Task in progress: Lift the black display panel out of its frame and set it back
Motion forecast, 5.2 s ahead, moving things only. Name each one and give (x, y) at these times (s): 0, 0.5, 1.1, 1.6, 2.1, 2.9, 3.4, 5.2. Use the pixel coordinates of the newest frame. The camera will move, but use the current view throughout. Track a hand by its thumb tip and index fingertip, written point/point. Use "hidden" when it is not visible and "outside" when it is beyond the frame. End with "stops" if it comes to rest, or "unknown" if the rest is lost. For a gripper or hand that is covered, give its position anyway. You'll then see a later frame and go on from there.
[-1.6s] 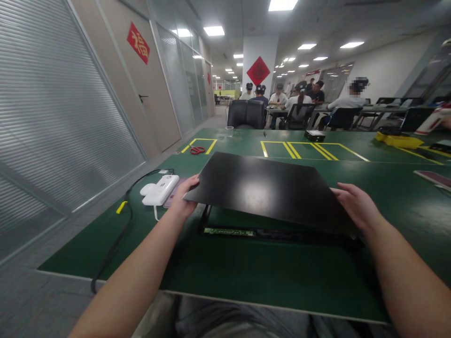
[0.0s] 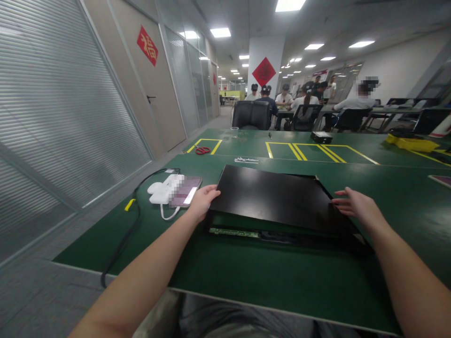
left hand: (223, 193)/(222, 188) (225, 193)/(220, 187) (223, 199)/(222, 194) (221, 204)/(221, 201) (220, 205)/(221, 201) (211, 200)/(219, 199) (212, 199)/(220, 200) (217, 194)/(222, 187)
right hand: (343, 191)/(334, 195) (335, 193)/(330, 199) (328, 197)/(329, 201) (327, 198)/(328, 201) (327, 198)/(328, 202) (327, 198)/(328, 202) (328, 198)/(330, 202) (338, 200)/(339, 205)

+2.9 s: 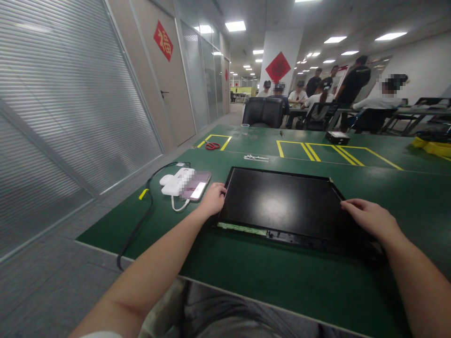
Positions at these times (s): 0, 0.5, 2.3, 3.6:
left hand: (220, 195)/(228, 195) (220, 194)/(228, 196) (226, 190)/(231, 183) (232, 184)/(223, 179)
right hand: (342, 201)/(342, 206) (343, 201)/(344, 206) (354, 204)/(353, 209) (352, 204)/(349, 209)

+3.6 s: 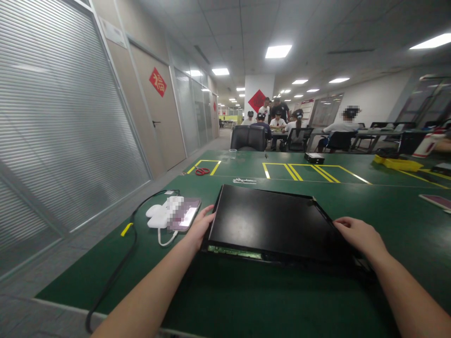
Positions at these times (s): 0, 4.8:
black display panel: (273, 221) (356, 203)
left hand: (222, 211)/(214, 206) (233, 237)/(236, 223)
right hand: (335, 221)/(334, 227) (387, 222)/(391, 218)

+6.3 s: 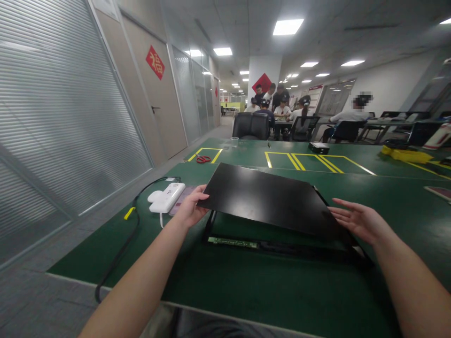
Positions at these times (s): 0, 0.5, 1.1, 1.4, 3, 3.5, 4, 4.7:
black display panel: (266, 198) (262, 199) (269, 203) (269, 204) (277, 213) (278, 213) (278, 213) (280, 210)
left hand: (208, 198)/(209, 189) (208, 196)/(207, 189) (219, 202)/(214, 191) (219, 204)/(215, 193) (220, 213)/(220, 210) (223, 216)/(225, 207) (216, 210)/(216, 207) unknown

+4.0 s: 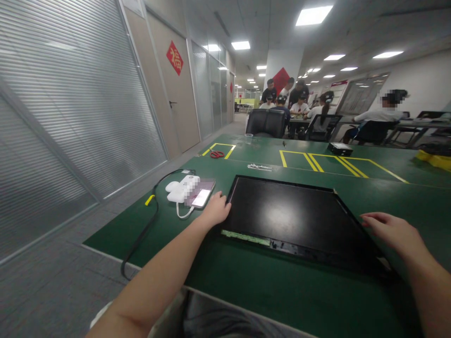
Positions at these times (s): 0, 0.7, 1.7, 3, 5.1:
right hand: (363, 216)/(361, 222) (361, 227)/(358, 224) (360, 227)/(352, 220) (359, 228)/(349, 221) unknown

